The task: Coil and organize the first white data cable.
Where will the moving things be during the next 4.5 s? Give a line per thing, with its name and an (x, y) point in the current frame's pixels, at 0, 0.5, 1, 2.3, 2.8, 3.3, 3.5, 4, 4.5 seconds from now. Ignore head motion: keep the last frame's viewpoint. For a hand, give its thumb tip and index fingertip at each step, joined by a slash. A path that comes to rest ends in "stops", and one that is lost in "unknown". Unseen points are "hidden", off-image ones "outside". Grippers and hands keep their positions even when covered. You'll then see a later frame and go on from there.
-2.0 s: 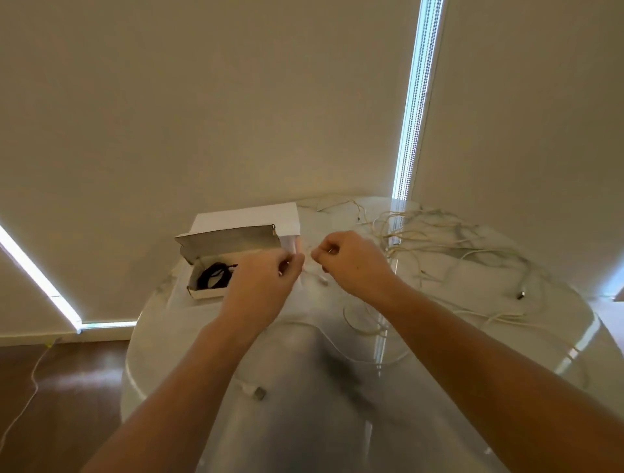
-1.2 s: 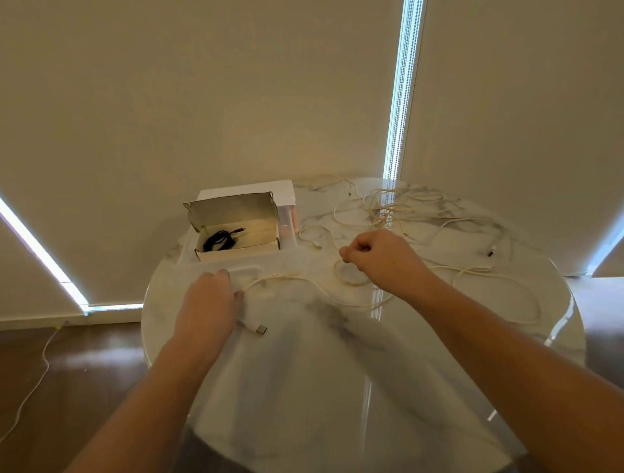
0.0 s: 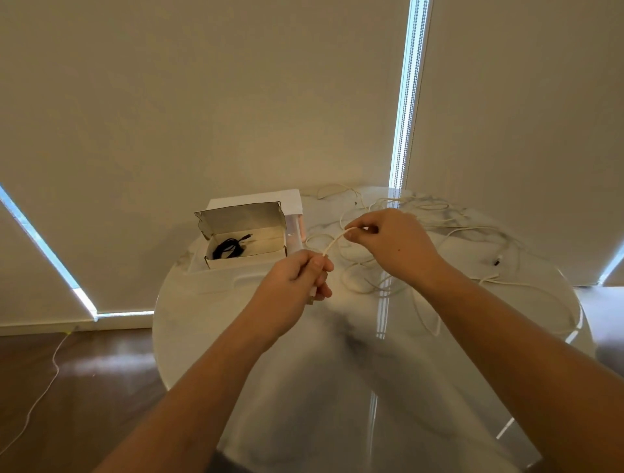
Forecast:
white USB data cable: (333, 242) (341, 234) (336, 265) (341, 184) (322, 205) (353, 206) (353, 203) (326, 181) (316, 197)
left hand: (317, 257)/(330, 271) (309, 222)/(326, 212) (310, 207)/(318, 198) (326, 179)/(338, 174) (311, 178)/(326, 178) (344, 202)/(358, 209) (347, 196)/(367, 201) (317, 171)/(332, 167) (308, 179)/(322, 187)
right hand: (348, 228)/(345, 226) (357, 267)/(367, 284) (350, 290)/(344, 291) (359, 192)/(355, 204) (336, 211)/(331, 216) (372, 164)/(375, 167) (379, 162)/(381, 166) (343, 189)/(336, 196) (331, 196)/(332, 207)

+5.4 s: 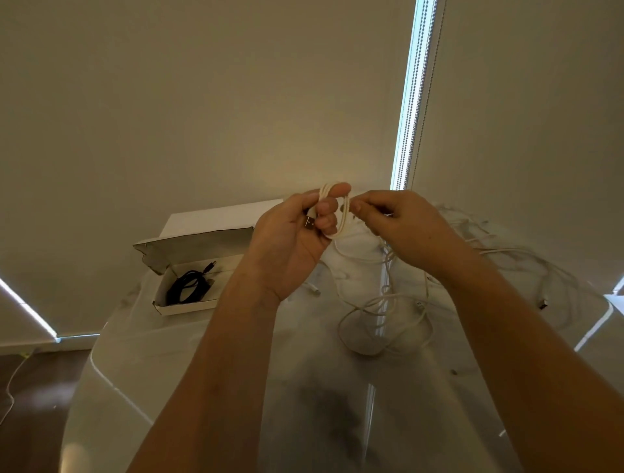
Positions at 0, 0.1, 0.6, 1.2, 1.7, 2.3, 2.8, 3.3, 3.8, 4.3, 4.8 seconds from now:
white USB data cable: (332, 208) (328, 206) (290, 213) (346, 227) (356, 228) (302, 208) (321, 230) (360, 237) (359, 229) (342, 215) (340, 219)
left hand: (321, 197)/(350, 193) (316, 192)/(343, 189) (275, 191)/(291, 184) (336, 207)/(366, 225) (348, 205)/(367, 215) (293, 191)/(305, 185) (316, 210)/(329, 228) (352, 207)/(381, 231) (344, 203)/(365, 221) (320, 189)/(347, 207) (318, 190)/(343, 212)
right hand: (354, 201)/(344, 202) (348, 208)/(338, 196) (320, 241)/(317, 243) (366, 180)/(369, 184) (374, 181)/(372, 196) (347, 237)/(333, 237) (331, 225)/(334, 239) (372, 189)/(372, 189) (369, 202)/(358, 202) (348, 207)/(343, 213) (343, 211)/(335, 215)

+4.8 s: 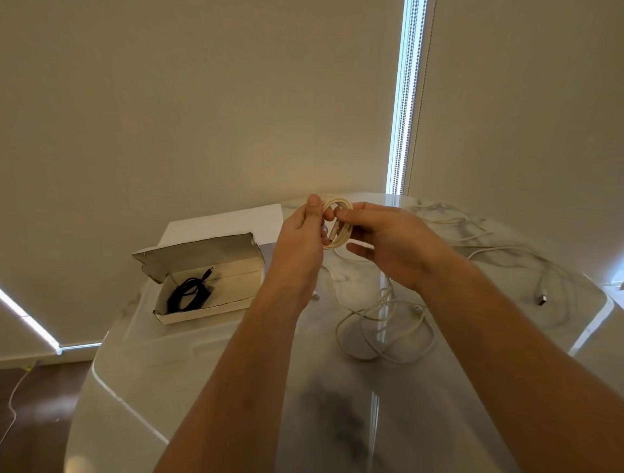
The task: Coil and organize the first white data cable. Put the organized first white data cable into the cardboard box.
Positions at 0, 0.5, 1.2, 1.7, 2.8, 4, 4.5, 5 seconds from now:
white USB data cable: (336, 222) (337, 223) (329, 223) (326, 224) (303, 238) (215, 280) (220, 285) (221, 289)
left hand: (313, 195)/(340, 215) (313, 198)/(338, 215) (302, 199)/(327, 220) (300, 208)/(322, 216) (279, 224)/(307, 229) (202, 286)/(206, 292) (197, 289)/(208, 294) (196, 295)/(202, 300)
right hand: (339, 215)/(332, 219) (329, 226)/(328, 232) (354, 207)/(358, 207) (343, 227)/(338, 230) (312, 237)/(303, 241) (234, 272)/(231, 281) (241, 271)/(239, 275) (240, 277)/(239, 278)

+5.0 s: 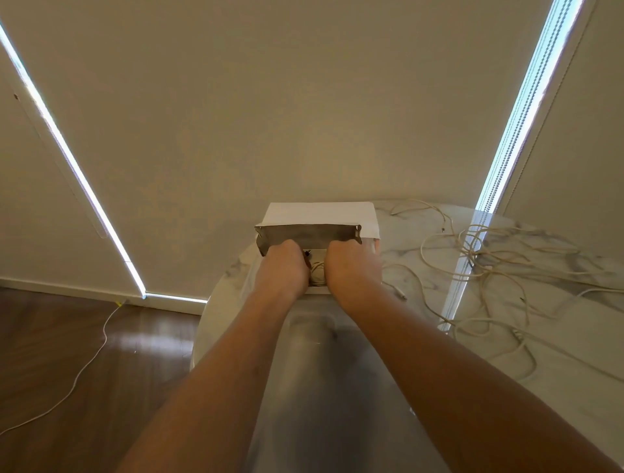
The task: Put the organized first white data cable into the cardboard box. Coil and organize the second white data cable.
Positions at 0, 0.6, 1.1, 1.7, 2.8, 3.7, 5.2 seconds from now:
cream-white data cable: (478, 327) (478, 327) (478, 327) hidden (491, 290) (455, 225) (442, 219)
left hand: (295, 271)/(300, 276) (322, 259)/(323, 269) (400, 258)/(388, 282) (408, 256)/(396, 284) (459, 218)/(475, 249) (430, 196)/(444, 179) (422, 185)/(432, 176)
right hand: (340, 262)/(336, 263) (338, 257)/(338, 262) (410, 273)/(416, 280) (410, 277)/(417, 283) (489, 232)/(500, 219) (460, 244)/(473, 267) (454, 244)/(439, 233)

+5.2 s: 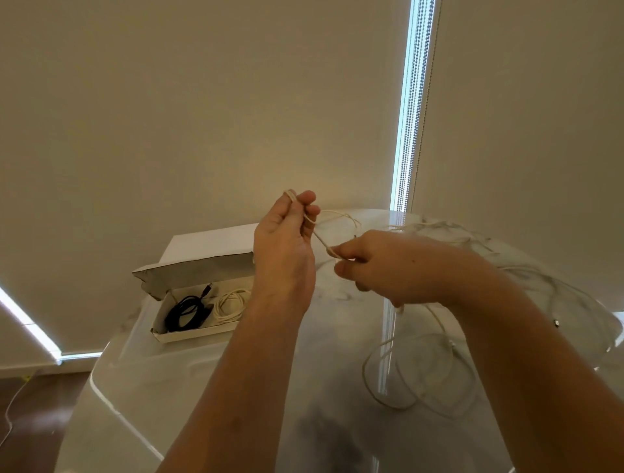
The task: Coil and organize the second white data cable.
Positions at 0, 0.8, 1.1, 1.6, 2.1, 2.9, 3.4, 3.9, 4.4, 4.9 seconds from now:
cream-white data cable: (318, 237) (353, 236) (345, 223) (295, 222) (351, 229) (308, 199) (297, 210) (351, 234) (339, 246) (337, 232)
grayish-white cable: (444, 366) (456, 340) (459, 349) (458, 340) (468, 289) (443, 284) (442, 308) (441, 283) (432, 274) (391, 261)
left hand: (299, 203)/(306, 192) (340, 230)/(375, 238) (330, 215)/(360, 209) (284, 203)/(289, 194) (331, 227)/(352, 245) (289, 178)/(320, 175) (284, 192)/(296, 182) (336, 222)/(350, 245) (346, 205)/(348, 247) (330, 184)/(341, 220)
right hand: (335, 260)/(327, 248) (371, 203)/(380, 204) (367, 199)/(353, 202) (350, 278)/(331, 279) (349, 224)/(359, 231) (366, 223)/(360, 238) (339, 298)/(328, 284) (356, 233)/(354, 241) (358, 255)/(352, 238) (362, 249)/(356, 238)

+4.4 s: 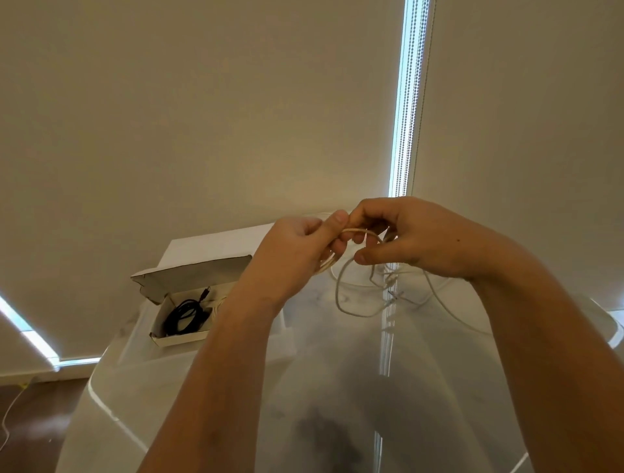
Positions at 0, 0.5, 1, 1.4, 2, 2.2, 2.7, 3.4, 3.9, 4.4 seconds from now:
cream-white data cable: (335, 249) (333, 234) (325, 234) (321, 228) (329, 223) (318, 230) (329, 227) (356, 227) (314, 211) (281, 213)
grayish-white cable: (425, 275) (385, 263) (380, 252) (376, 235) (365, 246) (367, 253) (362, 298) stops
left hand: (342, 208)/(344, 249) (325, 187)/(336, 223) (311, 194)/(330, 216) (305, 188)/(325, 210) (309, 184)/(334, 205) (301, 198)/(324, 210) (308, 205)/(332, 212) (345, 207)/(365, 227) (298, 195)/(323, 187) (275, 199)/(286, 193)
right hand: (354, 257)/(348, 240) (358, 251)/(351, 240) (373, 247)/(358, 221) (367, 246)/(367, 225) (363, 241)/(363, 242) (366, 252)/(368, 249) (360, 254)/(360, 250) (385, 176)/(380, 201) (366, 211)/(362, 223) (328, 259)/(319, 270)

